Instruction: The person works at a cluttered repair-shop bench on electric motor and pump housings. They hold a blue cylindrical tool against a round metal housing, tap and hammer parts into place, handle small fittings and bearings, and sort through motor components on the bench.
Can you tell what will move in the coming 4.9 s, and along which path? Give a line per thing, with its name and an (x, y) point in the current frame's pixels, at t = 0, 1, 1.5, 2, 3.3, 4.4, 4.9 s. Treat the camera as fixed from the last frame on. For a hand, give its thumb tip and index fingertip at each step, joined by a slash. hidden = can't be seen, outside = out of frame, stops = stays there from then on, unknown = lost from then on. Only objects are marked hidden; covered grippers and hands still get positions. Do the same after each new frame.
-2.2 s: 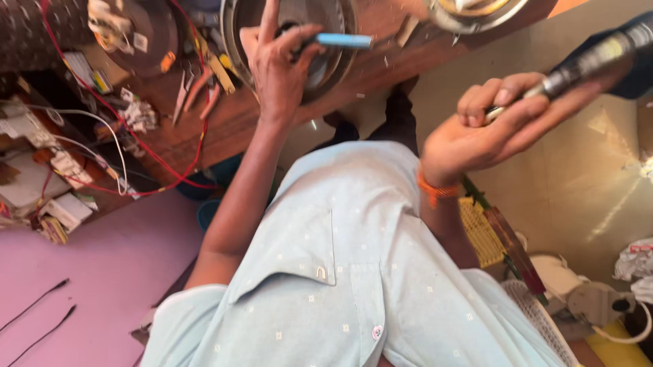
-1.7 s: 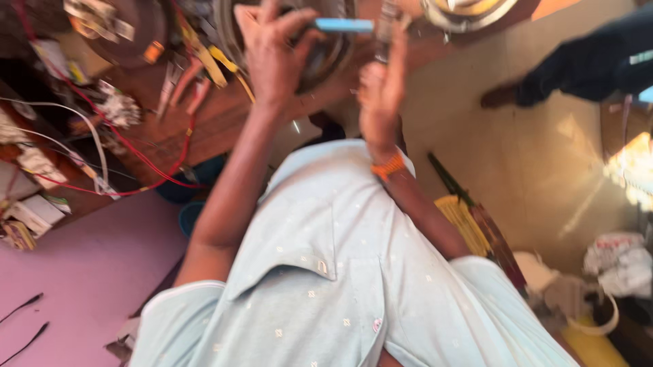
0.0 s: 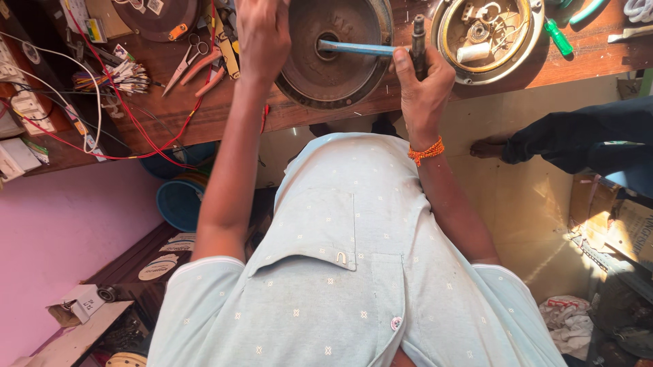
stepped steel shaft: (418, 49) (459, 81) (591, 133) (407, 61) (471, 59) (422, 57) (418, 47)
left hand: (279, 8)/outside (349, 52)/(350, 36) (342, 52)/(345, 36) (341, 52)/(343, 36) (352, 48)/(350, 28) unknown
right hand: (399, 49)/(399, 55) (458, 90)/(459, 81) (496, 133)/(517, 117) (471, 115)/(472, 102) (450, 81)/(483, 54) (390, 67)/(396, 60) (389, 60)/(395, 52)

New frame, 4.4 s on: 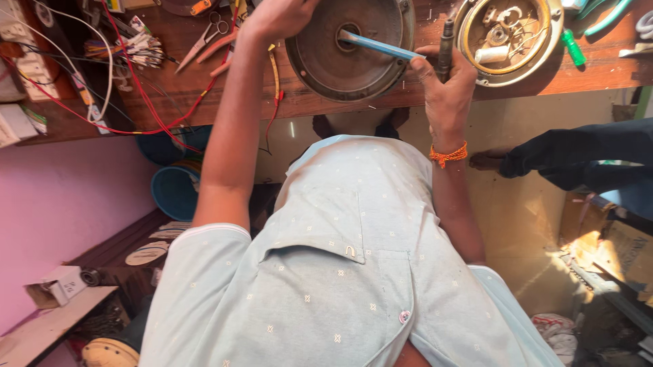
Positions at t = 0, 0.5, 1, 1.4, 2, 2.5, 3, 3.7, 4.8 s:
blue steel chisel: (380, 46) (380, 38) (377, 39) (382, 35) (382, 29) (381, 25) (383, 23) (376, 20) (193, 50)
stepped steel shaft: (446, 51) (444, 39) (436, 39) (432, 34) hidden hidden hidden (453, 62) (454, 82)
right hand: (414, 57)/(420, 52) (414, 50)/(420, 43) (405, 48)/(412, 44) (418, 44)/(416, 40) (468, 73)/(472, 56) (493, 70)/(499, 52) (517, 62)/(540, 34) (469, 73)/(466, 59) (442, 99)/(448, 68)

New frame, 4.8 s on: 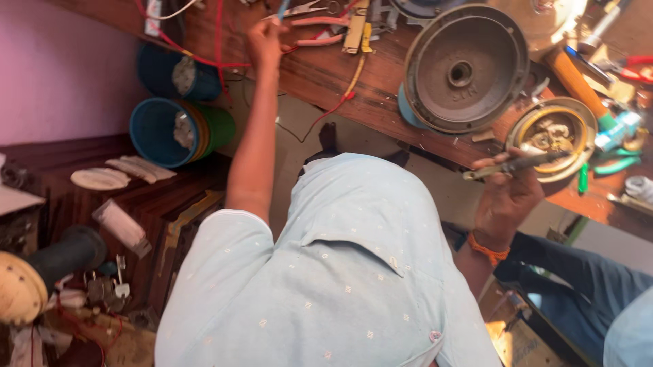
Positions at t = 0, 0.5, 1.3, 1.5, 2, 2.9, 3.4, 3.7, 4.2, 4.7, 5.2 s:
stepped steel shaft: (515, 164) (479, 192) (482, 276) (487, 285) (432, 339) (481, 351) hidden hidden hidden (449, 228) hidden
left hand: (275, 4)/(280, 7) (403, 121)/(414, 123) (485, 266)/(492, 259) (517, 270)/(511, 267) (555, 307)/(547, 299) (484, 340)/(485, 337) (474, 298)/(482, 300) (443, 236)/(452, 234) (413, 242)/(417, 234) (314, 244)/(315, 240) (320, 181)/(319, 175)
right hand: (500, 173)/(513, 150) (475, 210)/(470, 182) (473, 282)/(490, 278) (472, 294)/(474, 286) (436, 343)/(438, 337) (490, 351)/(493, 343) (418, 310)/(417, 299) (460, 288)/(455, 282) (440, 230)/(436, 223) (441, 212)/(435, 210) (422, 218)/(417, 221)

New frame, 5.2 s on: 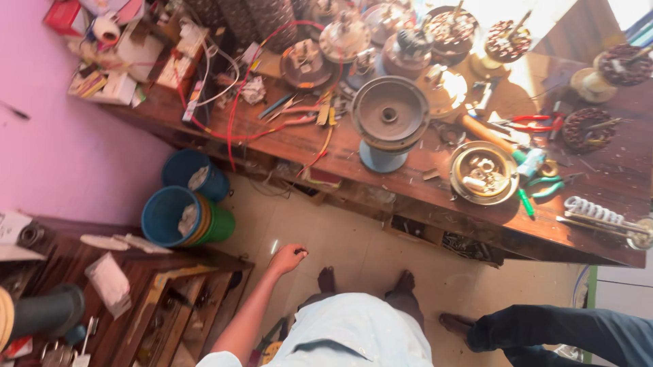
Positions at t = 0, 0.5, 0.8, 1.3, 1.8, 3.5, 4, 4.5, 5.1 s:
woven chair with yellow seat and red armrests: (271, 352) (271, 352) (271, 352) (320, 360) outside hidden (324, 308) stops
left hand: (311, 250)/(311, 246) (354, 257)/(355, 254) (352, 261)/(351, 257) unknown
right hand: (419, 290)/(416, 297) (462, 298)/(456, 304) (478, 300)/(474, 306) (479, 308)/(481, 315) (480, 342)/(481, 346) (471, 198)/(474, 196) (469, 166)/(472, 163) (472, 166)/(475, 164) (476, 169)/(479, 167)

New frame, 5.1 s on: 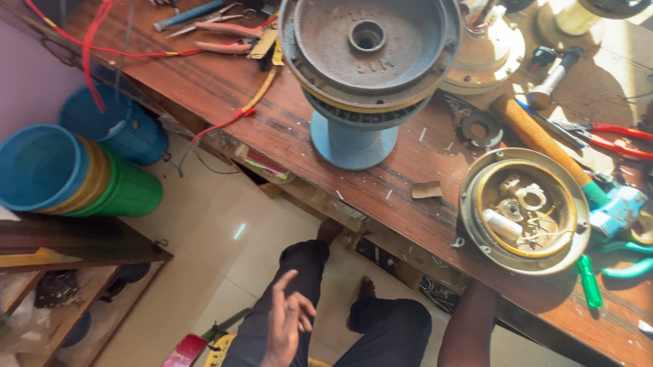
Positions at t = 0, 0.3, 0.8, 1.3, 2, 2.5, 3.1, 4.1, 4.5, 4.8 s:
steel ball bearing: hidden hidden hidden hidden hidden hidden (350, 319) (331, 251) (265, 243) (291, 195)
ball bearing in plastic wrap: hidden hidden hidden hidden hidden hidden (315, 345) (263, 270) (219, 206) (240, 188)
small clear plastic wrapper: hidden hidden hidden hidden hidden hidden (351, 316) (332, 242) (268, 233) (300, 185)
left hand: (292, 295)/(291, 271) (283, 293)/(282, 267) (272, 289)/(272, 265) (266, 289)/(266, 266) (265, 278)/(261, 257) (316, 306)/(324, 290) (332, 321)/(331, 314) (305, 245)/(318, 167) (263, 205)/(284, 150) (293, 203)/(308, 175)
right hand: (493, 192)/(497, 191) (475, 184)/(479, 182) (461, 170)/(465, 169) (453, 166)/(457, 165) (442, 173)/(447, 173) (422, 274)/(423, 271) (354, 323)/(358, 298) (357, 248)/(357, 239) (284, 246)/(315, 223) (316, 194)/(342, 181)

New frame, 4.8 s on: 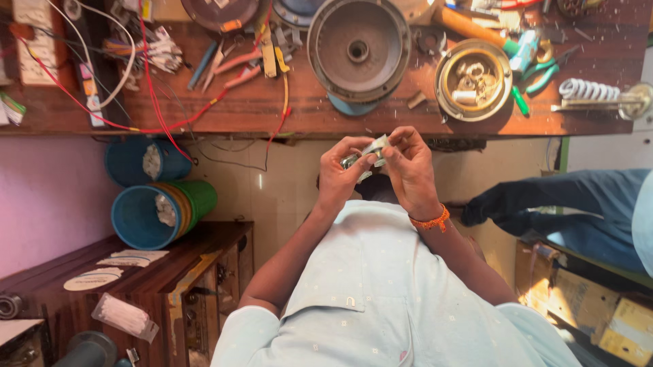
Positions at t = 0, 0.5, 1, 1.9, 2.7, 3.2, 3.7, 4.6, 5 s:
steel ball bearing: (375, 153) (374, 121) (359, 88) (322, 56) (284, 125) (323, 53) (303, 104) hidden hidden
ball bearing in plastic wrap: (350, 161) hidden hidden (304, 74) (302, 143) (349, 71) (354, 69) (361, 99) (356, 96)
small clear plastic wrapper: (377, 147) (375, 116) (357, 83) (358, 70) hidden hidden hidden hidden hidden
left hand: (378, 155)/(374, 140) (367, 117)/(368, 106) (360, 85)/(357, 80) (323, 60)/(308, 44) (279, 126)/(276, 115) (317, 54)/(318, 30) (288, 73)/(290, 89) (360, 100)/(359, 89) (354, 96)/(354, 85)
right hand: (390, 149)/(393, 136) (379, 115)/(376, 106) (364, 72)/(365, 77) (382, 43)/(384, 45) outside (346, 83)/(340, 49) (353, 66)/(348, 52) (372, 85)/(366, 87) (363, 92)/(365, 86)

